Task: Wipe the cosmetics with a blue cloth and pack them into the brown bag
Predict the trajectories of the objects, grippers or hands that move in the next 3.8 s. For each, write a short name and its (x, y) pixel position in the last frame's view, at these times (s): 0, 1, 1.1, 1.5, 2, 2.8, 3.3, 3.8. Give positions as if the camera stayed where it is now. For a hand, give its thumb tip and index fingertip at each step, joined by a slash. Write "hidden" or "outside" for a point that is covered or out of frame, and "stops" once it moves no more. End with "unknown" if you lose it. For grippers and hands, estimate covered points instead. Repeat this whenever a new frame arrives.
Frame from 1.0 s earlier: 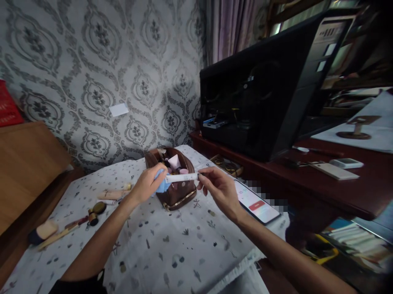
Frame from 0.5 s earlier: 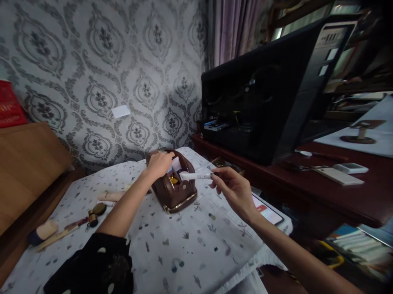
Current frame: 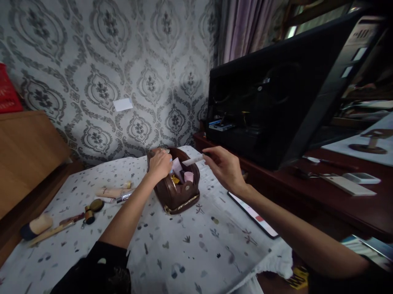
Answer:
blue cloth: (172, 167) (170, 164) (170, 164) (171, 167) (169, 165) (157, 175) (158, 175) (146, 204)
left hand: (171, 161)/(170, 162) (171, 162)/(170, 163) (171, 162)/(170, 163) (171, 162)/(170, 163) (170, 157)/(172, 157) (158, 168)/(165, 171) (158, 168)/(165, 169) (144, 195)/(148, 192)
right hand: (204, 155)/(202, 152) (174, 151)/(174, 151) (173, 152)/(172, 151) (174, 151)/(174, 152) (182, 156)/(177, 155) (176, 168)/(172, 166) (182, 165)/(177, 162) (176, 167)/(172, 161)

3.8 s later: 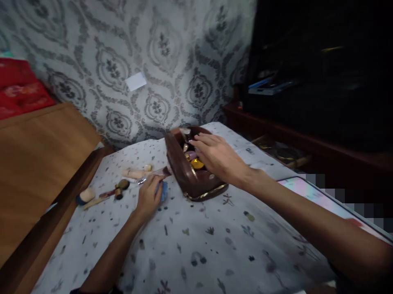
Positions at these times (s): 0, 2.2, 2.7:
blue cloth: (163, 191) (134, 193) hidden
left hand: (161, 182)/(165, 179) (134, 179)/(139, 174) (140, 179)/(145, 177)
right hand: (196, 152)/(190, 145) (157, 204)/(154, 208) (159, 202)/(154, 198)

